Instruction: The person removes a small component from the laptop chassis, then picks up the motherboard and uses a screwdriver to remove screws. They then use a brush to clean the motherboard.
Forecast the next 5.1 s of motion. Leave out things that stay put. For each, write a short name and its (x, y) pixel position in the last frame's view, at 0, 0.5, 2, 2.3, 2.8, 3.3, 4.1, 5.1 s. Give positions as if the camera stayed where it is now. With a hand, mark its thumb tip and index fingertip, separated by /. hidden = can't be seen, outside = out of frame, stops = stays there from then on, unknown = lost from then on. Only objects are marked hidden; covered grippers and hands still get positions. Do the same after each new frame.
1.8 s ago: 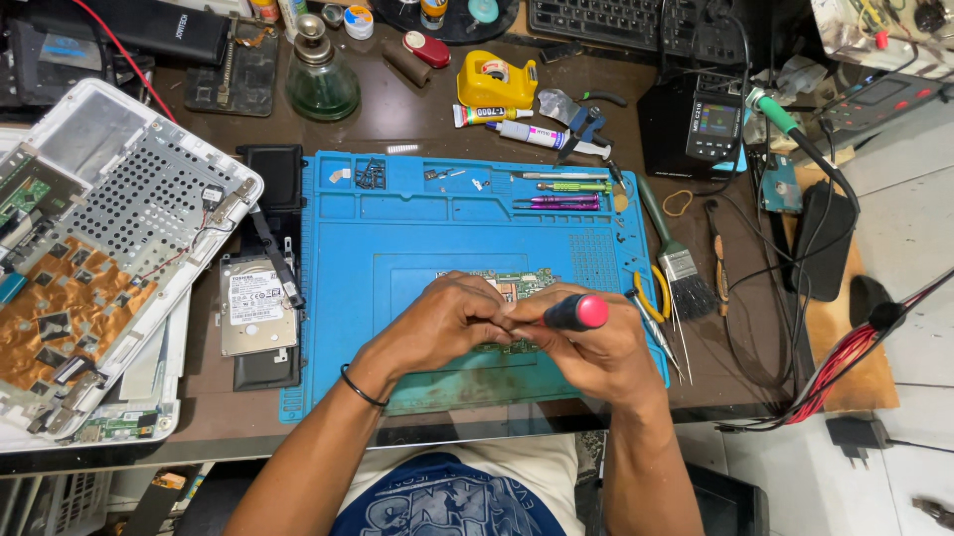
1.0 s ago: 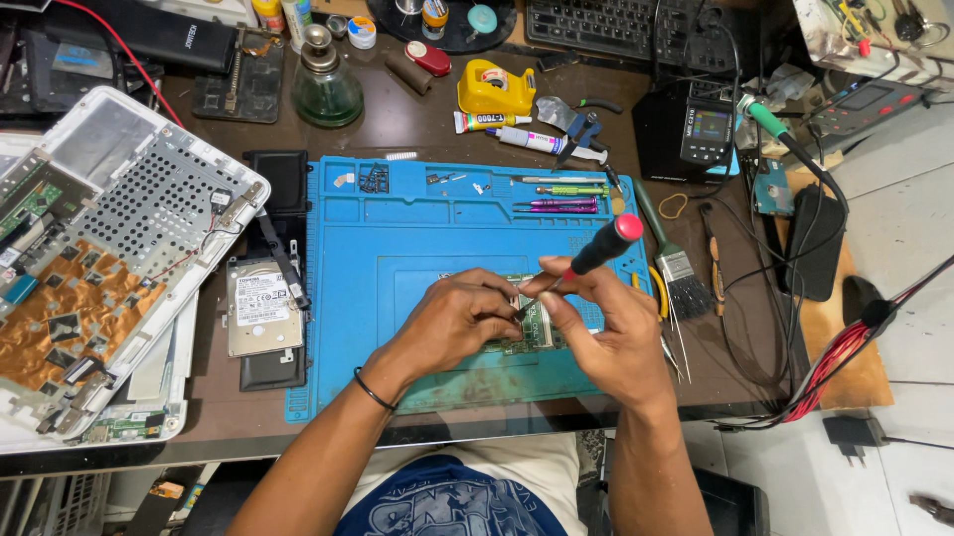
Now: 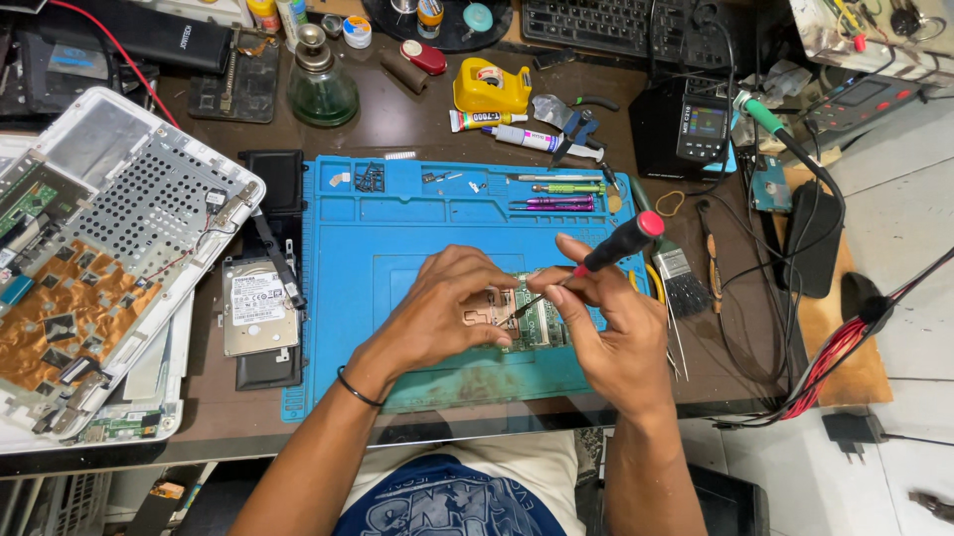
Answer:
black and red screwdriver: (592, 262) (598, 271) (704, 259) (701, 253) stops
copper and black heat sink plate: (486, 310) (476, 308) (432, 278) (397, 305) (424, 301) (485, 348) (481, 362) (378, 300)
left hand: (512, 354)/(512, 302) (488, 361)/(483, 293) (421, 262)/(426, 252) (382, 289)/(386, 283) (413, 302)/(413, 300) (483, 392)/(492, 382) (487, 408)/(475, 346) (402, 337)/(364, 294)
right hand: (556, 293)/(561, 258) (561, 304)/(568, 273) (707, 287)/(710, 269) (714, 289)/(716, 272) (591, 332)/(594, 290) (527, 374)/(528, 371) (522, 387)/(519, 381) (525, 368)/(539, 277)

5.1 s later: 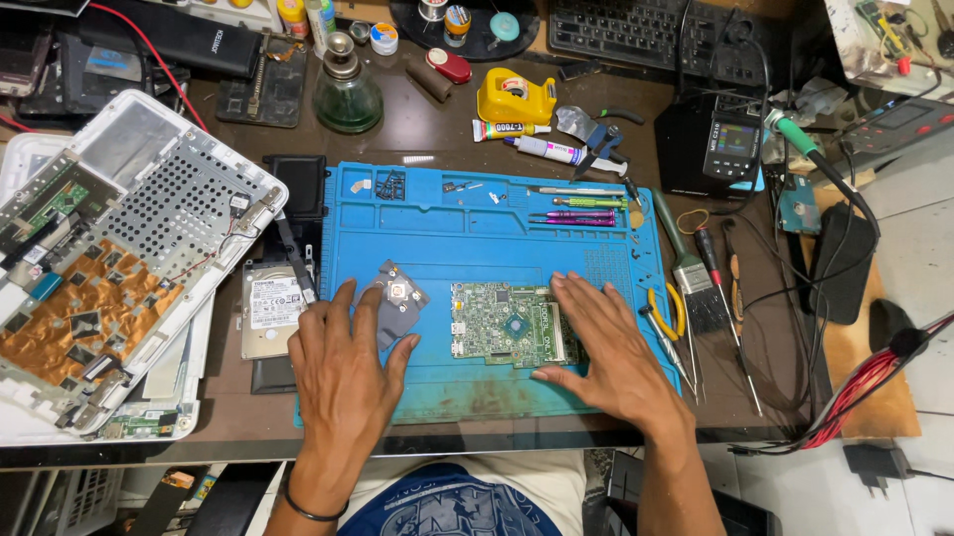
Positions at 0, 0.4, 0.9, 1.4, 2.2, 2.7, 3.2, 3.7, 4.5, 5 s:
green laptop motherboard: (511, 323) (522, 323) (519, 315) (523, 239) (473, 203) (478, 210) (470, 205) (477, 208) (500, 235) (513, 254)
green-handled paintbrush: (692, 272) (692, 272) (692, 272) (692, 272) (692, 272) (695, 273) (671, 238) (653, 222) (666, 245) (621, 260)
left hand: (414, 346)/(379, 301) (499, 345)/(493, 288) (504, 297)/(506, 299) (507, 264)/(502, 233) (467, 253)/(460, 237) (473, 253)/(471, 250) (466, 239)/(436, 284) (473, 241)/(434, 287) (496, 261)/(492, 259) (507, 274)/(521, 258)
right hand: (538, 383)/(556, 292) (537, 382)/(543, 290) (607, 355)/(647, 292) (685, 360)/(691, 350) (734, 290)/(742, 283) (694, 287)/(708, 268) (672, 264)/(694, 230) (632, 240)/(651, 217) (658, 261)/(680, 234) (619, 285)/(635, 260)

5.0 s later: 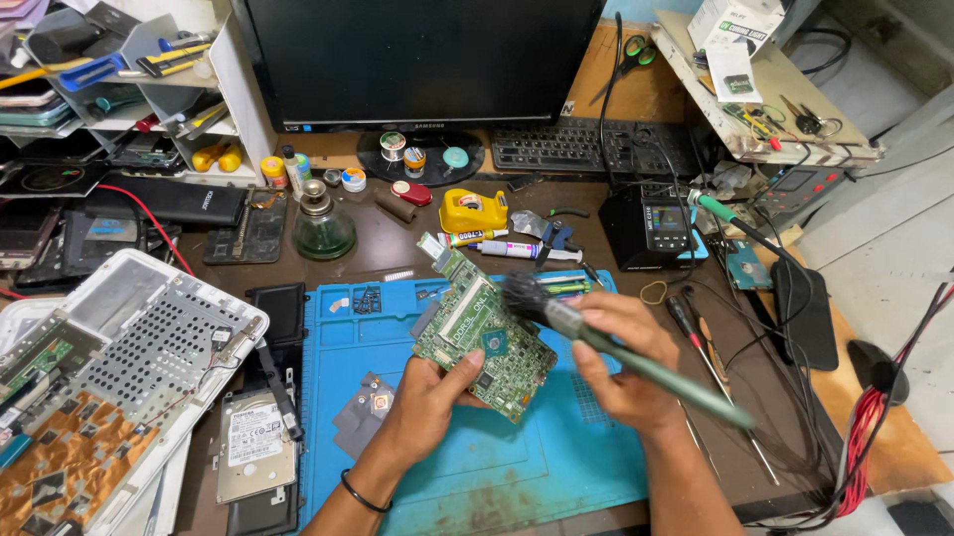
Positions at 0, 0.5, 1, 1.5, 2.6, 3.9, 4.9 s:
green laptop motherboard: (486, 342) (495, 359) (490, 348) (463, 316) (447, 305) (447, 305) (494, 352)
green-handled paintbrush: (578, 328) (577, 327) (583, 333) (568, 344) (578, 314) (578, 384) (545, 362)
left hand: (482, 361)/(494, 345) (496, 376)/(464, 395) (485, 368)/(499, 356) (463, 349)/(421, 401) (456, 347)/(473, 395) (463, 350)/(423, 395) (507, 400)/(511, 379)
right hand: (583, 352)/(591, 325) (580, 355)/(585, 329) (586, 353)/(592, 331) (571, 351)/(580, 332) (578, 324)/(580, 301) (576, 369)/(561, 365) (542, 365)/(542, 353)

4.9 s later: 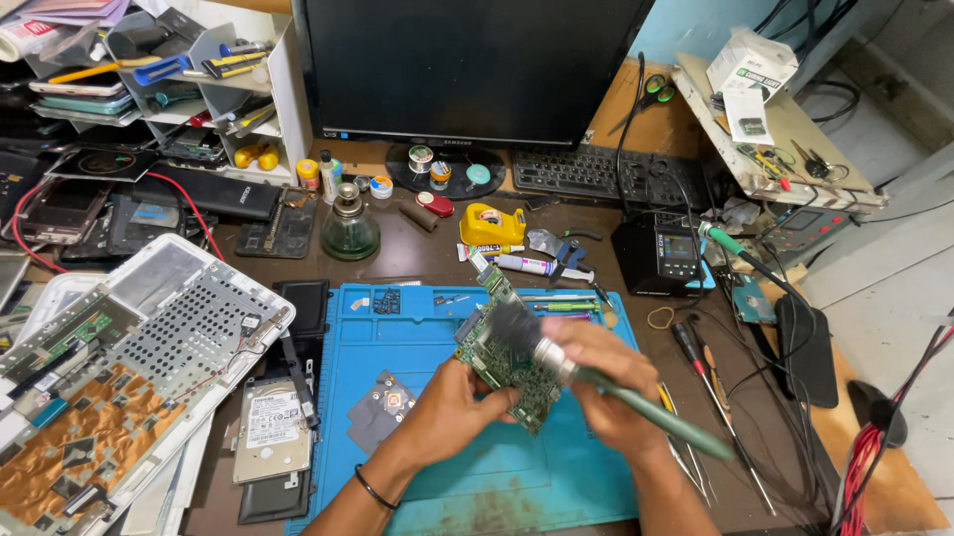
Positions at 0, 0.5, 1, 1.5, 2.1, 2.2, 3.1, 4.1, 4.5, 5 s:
green laptop motherboard: (510, 359) (521, 354) (522, 370) (520, 354) (522, 368) (519, 358) (524, 372) (522, 369) (522, 363) (520, 357)
green-handled paintbrush: (566, 366) (550, 386) (598, 315) (557, 400) (587, 313) (568, 390) (572, 333) (572, 366) (590, 347) (609, 356)
left hand: (519, 406)/(524, 386) (514, 414)/(500, 418) (520, 414)/(478, 426) (516, 418)/(503, 421) (525, 409)/(492, 406) (524, 411)/(530, 395) (526, 406)/(480, 414) (523, 408)/(516, 401) (523, 402)/(529, 387) (521, 400)/(531, 368)
right hand: (561, 371)/(563, 359) (558, 391)/(541, 382) (589, 336)/(583, 322) (567, 398)/(559, 378) (584, 343)/(582, 327) (566, 390)/(561, 373) (563, 360)/(556, 346) (583, 386)/(563, 377) (591, 369)/(570, 357) (603, 374)/(612, 347)

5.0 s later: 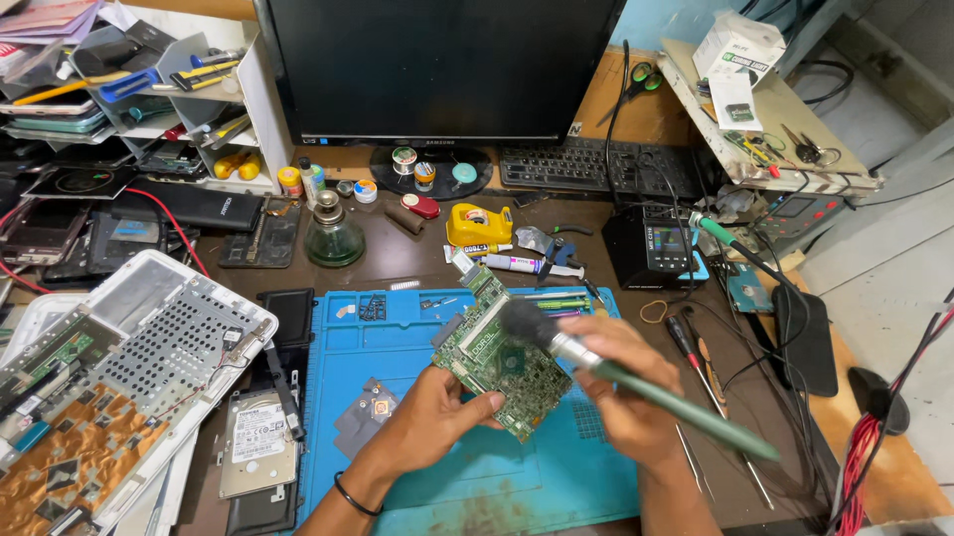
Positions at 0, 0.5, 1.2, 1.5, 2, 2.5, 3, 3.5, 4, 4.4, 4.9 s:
green laptop motherboard: (504, 360) (501, 360) (498, 348) (491, 341) (487, 337) (476, 320) (479, 326) (488, 336) (493, 346) (485, 331) (477, 324)
green-handled paintbrush: (587, 359) (593, 319) (523, 397) (530, 393) (580, 382) (599, 399) (579, 389) (623, 332) (643, 365) (651, 321) (572, 429)
left hand: (506, 404)/(516, 371) (505, 402)/(501, 403) (511, 407)/(499, 399) (507, 414)/(505, 393) (501, 404)/(513, 372) (412, 339)/(457, 342) (422, 342)/(432, 397) (436, 348)/(445, 389) (439, 350)/(468, 363) (426, 354)/(468, 361) (447, 353)/(466, 374)
right hand: (582, 378)/(589, 350) (584, 351)/(601, 321) (516, 420)/(516, 386) (519, 412)/(521, 377) (568, 403)/(584, 365) (572, 408)/(572, 390) (584, 389)/(578, 366) (605, 343)/(611, 322) (625, 356)/(631, 339) (638, 321)/(654, 302) (559, 431)/(558, 404)

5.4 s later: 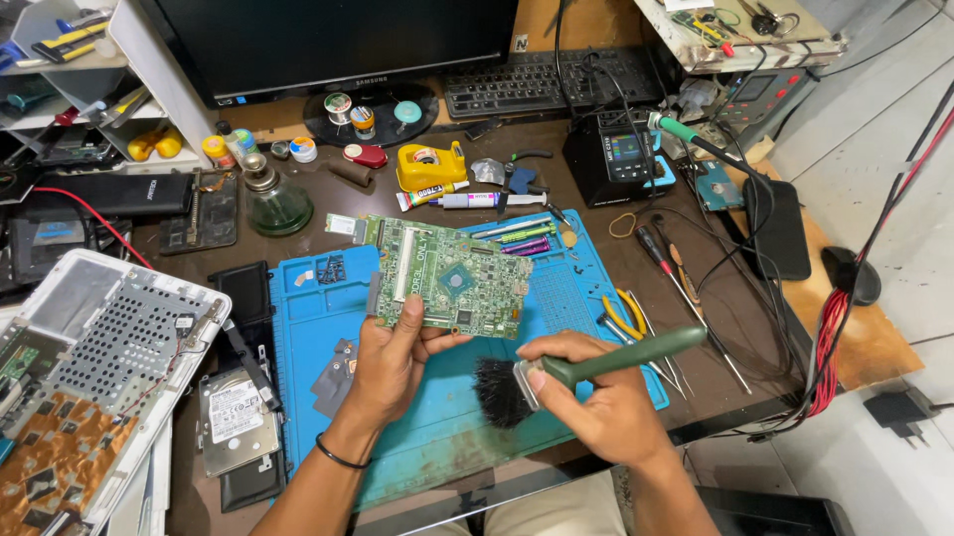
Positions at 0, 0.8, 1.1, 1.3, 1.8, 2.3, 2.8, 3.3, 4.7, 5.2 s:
green laptop motherboard: (450, 278) (460, 285) (473, 294) (491, 310) (491, 321) (489, 309) (497, 329) (496, 322) (472, 300) (459, 288)
green-handled paintbrush: (549, 375) (597, 300) (571, 334) (611, 303) (540, 322) (455, 405) (515, 289) (553, 307) (575, 390) (530, 422)
left hand: (420, 312)/(401, 356) (429, 322)/(447, 348) (443, 332)/(456, 333) (465, 335)/(470, 316) (479, 341)/(490, 324) (478, 362)/(482, 352) (493, 354)/(464, 355) (485, 352)/(486, 304) (457, 328)/(465, 322) (442, 320)/(410, 365)
right hand: (532, 372)/(523, 354) (575, 320)/(570, 297) (566, 353)/(553, 338) (589, 321)/(597, 289) (543, 336)/(533, 308) (474, 417)/(446, 399) (517, 330)/(498, 311) (545, 332)/(549, 294) (562, 404)/(552, 370) (519, 446)/(508, 408)

